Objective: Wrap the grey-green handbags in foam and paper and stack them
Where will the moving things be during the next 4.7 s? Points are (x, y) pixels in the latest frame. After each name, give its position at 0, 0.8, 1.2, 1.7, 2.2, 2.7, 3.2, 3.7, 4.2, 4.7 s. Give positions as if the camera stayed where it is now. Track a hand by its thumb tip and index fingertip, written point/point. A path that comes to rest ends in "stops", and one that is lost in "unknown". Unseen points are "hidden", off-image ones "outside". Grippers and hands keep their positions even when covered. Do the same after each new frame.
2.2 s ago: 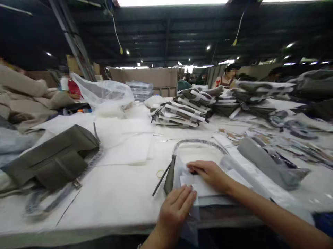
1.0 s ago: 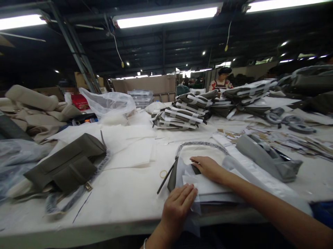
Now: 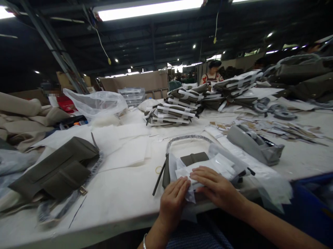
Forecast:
translucent white wrapping strip: (189, 199) (189, 199) (190, 197) (191, 216) (192, 214) (191, 209) (191, 210) (191, 222) (192, 213) (188, 185)
left hand: (187, 192)/(189, 181) (189, 192)/(190, 181) (182, 191)/(190, 181) (183, 191)/(190, 180) (186, 192)/(191, 181) (185, 199)/(191, 182) (185, 191)/(192, 182) (184, 192)/(191, 183) (183, 190)/(190, 182) (180, 188)/(184, 187)
right hand: (198, 188)/(190, 176) (203, 209)/(194, 206) (194, 215)/(186, 212) (205, 236)/(195, 236) (201, 199)/(194, 193) (198, 199)/(191, 197) (207, 210)/(196, 204) (201, 221)/(191, 217) (203, 207)/(192, 207) (186, 176)/(187, 177)

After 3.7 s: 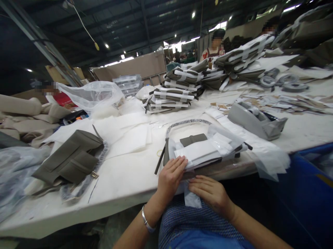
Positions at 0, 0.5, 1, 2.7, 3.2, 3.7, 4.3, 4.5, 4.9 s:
translucent white wrapping strip: (191, 194) (190, 185) (184, 161) (183, 157) (183, 157) (183, 156) (182, 157) (182, 156) (179, 156)
piece of clear tape: hidden hidden hidden hidden (299, 113) (290, 135) (273, 138) (228, 145) (179, 152)
left hand: (182, 170)/(188, 161) (182, 169)/(188, 161) (179, 166)/(183, 166) (177, 169)/(184, 160) (177, 169)/(184, 159) (178, 169)/(183, 158) (178, 168)/(182, 158) stops
right hand: (198, 192)/(189, 189) (199, 180)/(188, 181) (184, 156)/(185, 157) unknown

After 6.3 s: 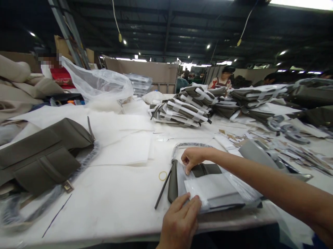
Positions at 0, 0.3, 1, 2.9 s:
right hand: (187, 175)/(189, 167) (186, 160)/(184, 162) (185, 171)/(182, 171) (298, 137)/(296, 135)

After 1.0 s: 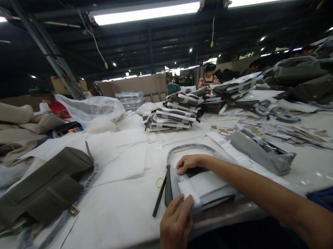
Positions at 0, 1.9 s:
right hand: (178, 174)/(177, 174) (284, 118)/(282, 116)

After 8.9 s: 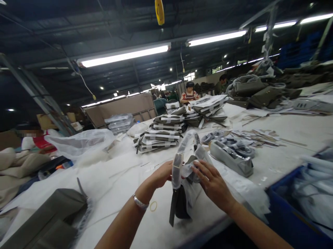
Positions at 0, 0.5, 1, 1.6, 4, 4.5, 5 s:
grey-green handbag in white wrapping: (186, 190) (190, 186) (188, 187) (190, 189) (179, 166) (177, 175) (179, 182)
coiled plastic-wrapped strap: (191, 170) (196, 174) (194, 168) (188, 151) (170, 151) (169, 153) (169, 154)
brown and white paper strip: hidden hidden hidden hidden hidden (208, 160) (208, 169)
left hand: (184, 163)/(186, 166) (195, 170)/(192, 177) (182, 149)/(185, 154) (187, 150)/(184, 146) (165, 158)/(168, 160) (165, 157)/(169, 159) (166, 157)/(168, 163)
right hand: (202, 177)/(192, 168) (203, 169)/(196, 166) (197, 168)/(193, 171) (188, 160)/(183, 153) unknown

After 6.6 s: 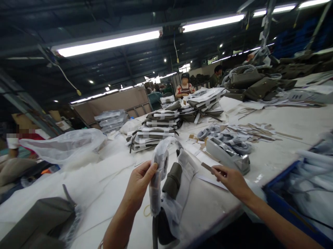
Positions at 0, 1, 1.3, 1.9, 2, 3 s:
grey-green handbag in white wrapping: (172, 195) (168, 204) (167, 208) (165, 208) (165, 209) (167, 219)
coiled plastic-wrapped strap: (162, 160) (169, 158) (167, 162) (167, 161) (168, 161) (172, 163)
brown and white paper strip: (211, 169) (166, 166) (171, 174) (160, 168) (160, 168) (164, 173)
left hand: (157, 164)/(159, 170) (162, 168)/(164, 178) (160, 170)/(165, 174) (160, 168)/(146, 153) (161, 169)/(159, 162) (160, 178)/(164, 170)
right hand: (212, 170)/(210, 171) (167, 172)/(163, 172) (165, 172)/(160, 171) (163, 168)/(160, 173) (168, 166)/(162, 172) (167, 173)/(166, 169)

